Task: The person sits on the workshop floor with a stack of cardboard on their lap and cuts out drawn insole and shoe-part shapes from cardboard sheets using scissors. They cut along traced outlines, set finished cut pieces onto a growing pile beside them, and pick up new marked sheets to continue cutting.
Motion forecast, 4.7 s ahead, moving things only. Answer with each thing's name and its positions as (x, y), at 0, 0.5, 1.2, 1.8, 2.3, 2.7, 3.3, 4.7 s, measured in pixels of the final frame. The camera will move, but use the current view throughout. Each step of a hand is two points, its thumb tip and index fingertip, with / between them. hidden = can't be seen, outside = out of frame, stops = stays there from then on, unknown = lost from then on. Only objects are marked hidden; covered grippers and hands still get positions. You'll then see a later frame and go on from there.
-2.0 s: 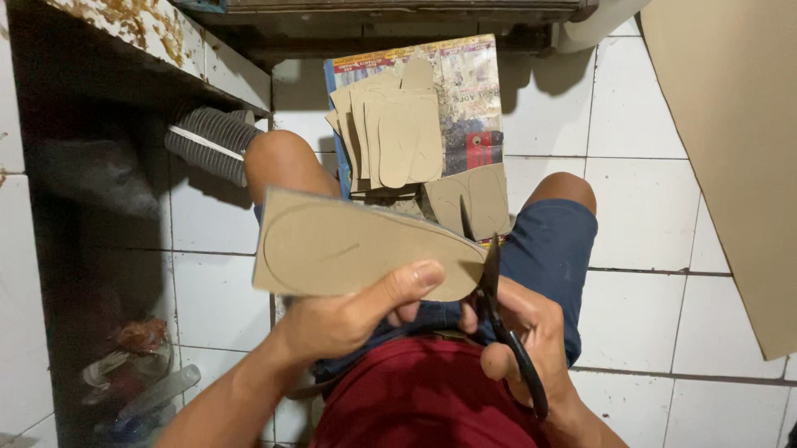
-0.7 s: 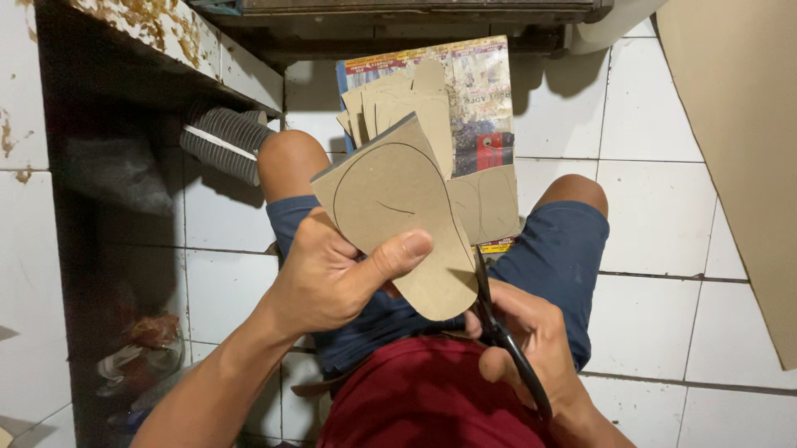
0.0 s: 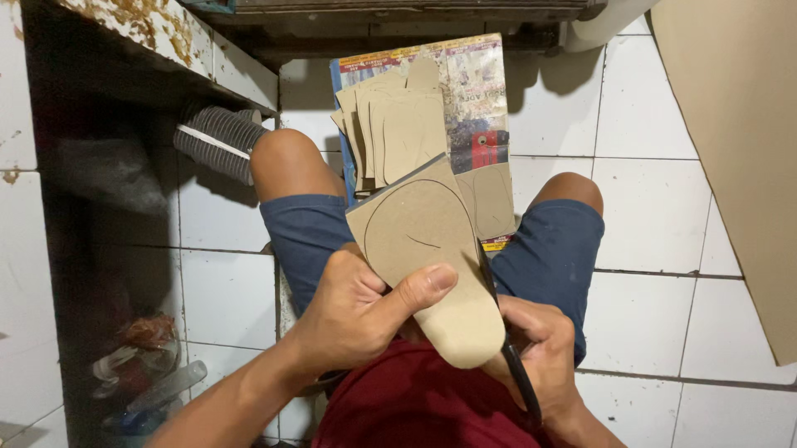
black-handled scissors: (508, 345) (531, 372) (505, 326) (496, 321) (495, 317) (485, 307) (502, 309) (489, 319)
cardboard insole cutout: (430, 265) (452, 301) (450, 314) (434, 332) (422, 334) (386, 316) (396, 285) (372, 275)
left hand: (441, 280)/(456, 281) (441, 277)/(458, 270) (437, 278)/(448, 282) (438, 286)/(444, 299) (438, 289)/(454, 289) (417, 259)/(423, 268) (441, 262)/(459, 269) (424, 290)/(426, 300)
right hand: (465, 344)/(473, 319) (483, 337)/(472, 295) (478, 338)/(477, 322) (468, 338)/(468, 326) (466, 340)/(478, 325) (473, 344)/(468, 327) (495, 340)/(463, 282) (494, 380)/(463, 324)

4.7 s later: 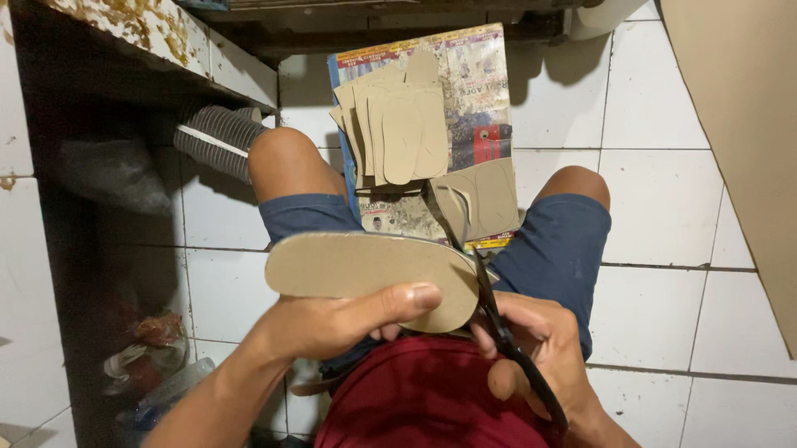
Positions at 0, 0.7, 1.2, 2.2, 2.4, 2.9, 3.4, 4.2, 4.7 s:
black-handled scissors: (494, 321) (500, 321) (486, 259) (493, 265) (493, 258) (539, 229) (557, 229) (651, 289) outside
cardboard insole cutout: (374, 276) (364, 254) (465, 268) (449, 243) (402, 181) (396, 99) stops
thin curled cardboard trimmings: hidden hidden hidden hidden hidden hidden (426, 238) (612, 247) hidden
left hand: (426, 292)/(429, 302) (394, 283)/(403, 279) (449, 275)/(447, 214) (421, 238)/(424, 207) (373, 168)/(376, 155) (414, 132)/(388, 106) (446, 254)/(440, 254) (450, 229)/(463, 222) (477, 196)/(476, 201)
right hand: (500, 385)/(468, 324) (487, 363)/(506, 350) (481, 266)/(458, 279) (468, 276)/(455, 276) (474, 269)/(461, 269) (511, 233)/(519, 234) (527, 220)/(527, 223) (632, 282)/(639, 265) outside

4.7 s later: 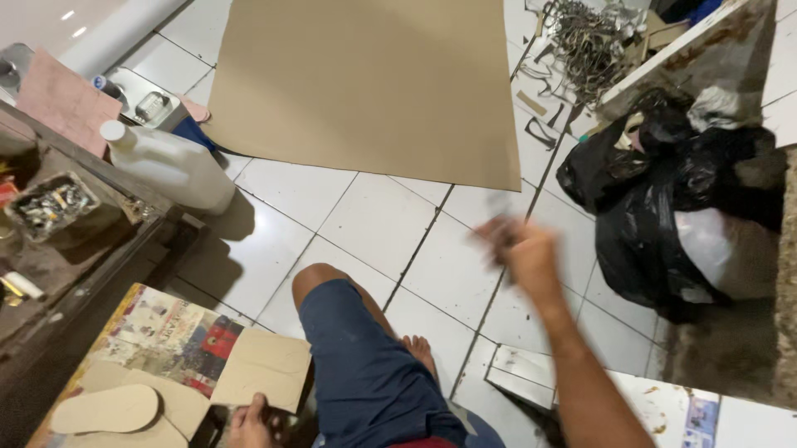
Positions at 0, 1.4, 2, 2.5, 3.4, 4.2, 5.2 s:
black-handled scissors: (502, 236) outside outside outside outside (309, 447) (271, 390)
cardboard sheet with two insole outlines: (263, 370) outside outside outside outside outside (102, 435)
left hand: (247, 372)/(254, 373) outside outside outside outside outside (247, 415)/(236, 439)
right hand: (492, 234)/(483, 232) outside outside outside outside outside (248, 396)/(261, 416)

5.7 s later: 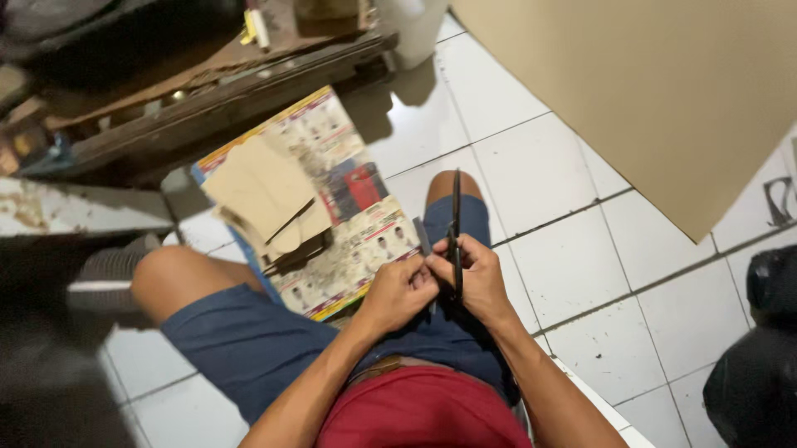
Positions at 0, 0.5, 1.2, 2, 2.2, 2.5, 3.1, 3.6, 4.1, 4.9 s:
black-handled scissors: (455, 243) outside (310, 283) (289, 265) (303, 277) (304, 323) (369, 308) (366, 331) (375, 337) (389, 337)
wide cardboard sheet with traced insoles: hidden hidden outside outside hidden outside (160, 245) (180, 282) (209, 319) (236, 353)
left hand: (436, 274)/(425, 275) (405, 273)/(410, 266) (126, 359)/(124, 345) outside outside outside (166, 344)/(165, 282) (164, 357)/(158, 309) (175, 385)/(162, 315) (196, 382)/(212, 360)
right hand: (428, 256)/(434, 249) outside (309, 301)/(320, 306) (266, 308)/(292, 296) (281, 305)/(309, 294) (321, 348)/(307, 330) (366, 359)/(335, 286) (358, 392)/(347, 319) (359, 397)/(372, 341) (383, 386)/(382, 352)

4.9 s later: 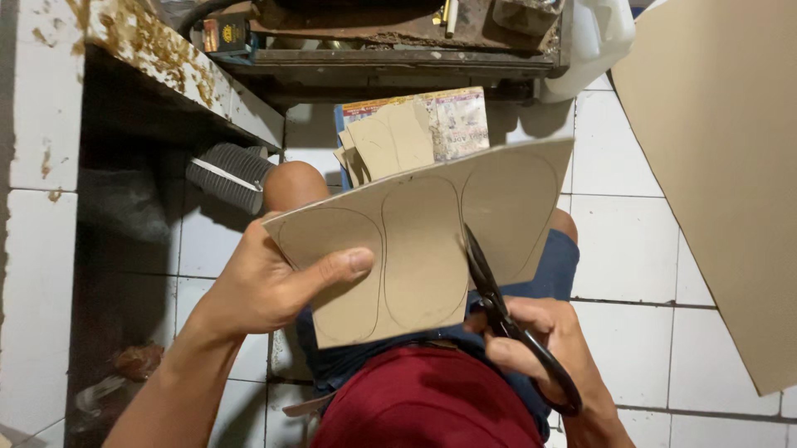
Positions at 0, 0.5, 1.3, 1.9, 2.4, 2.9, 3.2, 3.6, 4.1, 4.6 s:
black-handled scissors: (494, 309) (500, 316) (500, 293) (497, 281) (622, 265) (528, 256) (473, 252) (480, 205) (459, 280) (447, 282)
wide cardboard sheet with traced insoles: (392, 255) (408, 266) (431, 277) (438, 251) (556, 215) (455, 204) stops
narrow cardboard piece with one insole outline: hidden hidden (524, 231) (484, 254) (463, 267) (404, 250) (406, 248) (403, 206) (291, 176) (358, 172)
left hand: (363, 261)/(370, 252) (385, 261)/(392, 254) (411, 270)/(423, 246) (419, 247)/(426, 240) (476, 259)/(469, 264) (401, 252)/(403, 244) (396, 256)/(397, 244) (387, 267)/(397, 262) (333, 216)/(340, 220) (393, 229)/(414, 242)
right hand: (480, 344)/(475, 321) (473, 310)/(476, 293) (484, 296)/(478, 297) (492, 263)/(474, 275) (587, 261)/(579, 267) (507, 259)/(506, 271) (459, 265)/(455, 266) (440, 226)/(438, 220) (455, 287)/(445, 297) (441, 311)/(415, 258)

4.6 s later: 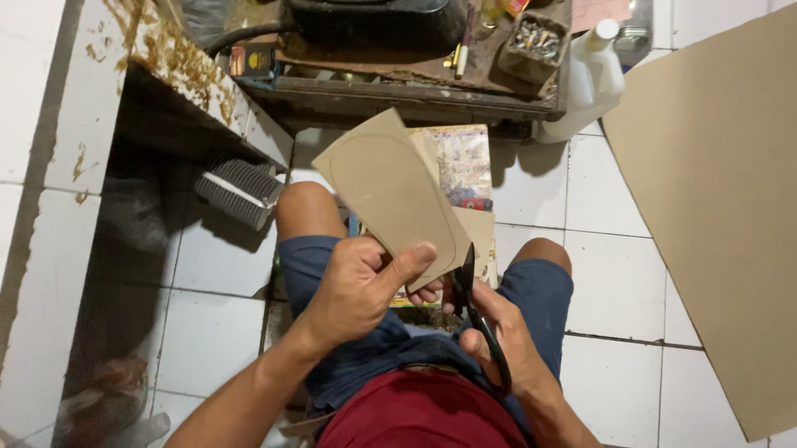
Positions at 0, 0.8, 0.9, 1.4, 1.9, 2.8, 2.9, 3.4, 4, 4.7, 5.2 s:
black-handled scissors: (470, 309) (476, 323) (474, 324) (491, 341) (493, 333) (504, 354) (503, 355) (491, 340) (486, 342) (481, 326) (490, 331)
narrow cardboard piece with one insole outline: (395, 199) (404, 211) (398, 217) (422, 258) (437, 281) (458, 326) (456, 326) (441, 338) (424, 350) (390, 285) (394, 298)
left hand: (426, 254)/(441, 269) (428, 269)/(431, 294) (423, 263)/(420, 287) (436, 287)/(442, 310) (442, 284)/(450, 301) (443, 286)/(453, 291) (446, 287)/(453, 298) (439, 293)/(448, 299) (444, 307)/(445, 317) (437, 278)/(454, 287) (439, 287)/(451, 297)
right hand: (469, 336)/(435, 284) (448, 356)/(460, 332) (448, 353)/(459, 339) (454, 339)/(456, 314) (476, 348)/(477, 326) (474, 348)/(470, 327) (475, 352)/(469, 323) (468, 357)/(460, 330) (468, 365)/(461, 340) (468, 357)/(460, 329) (485, 360)/(464, 336)

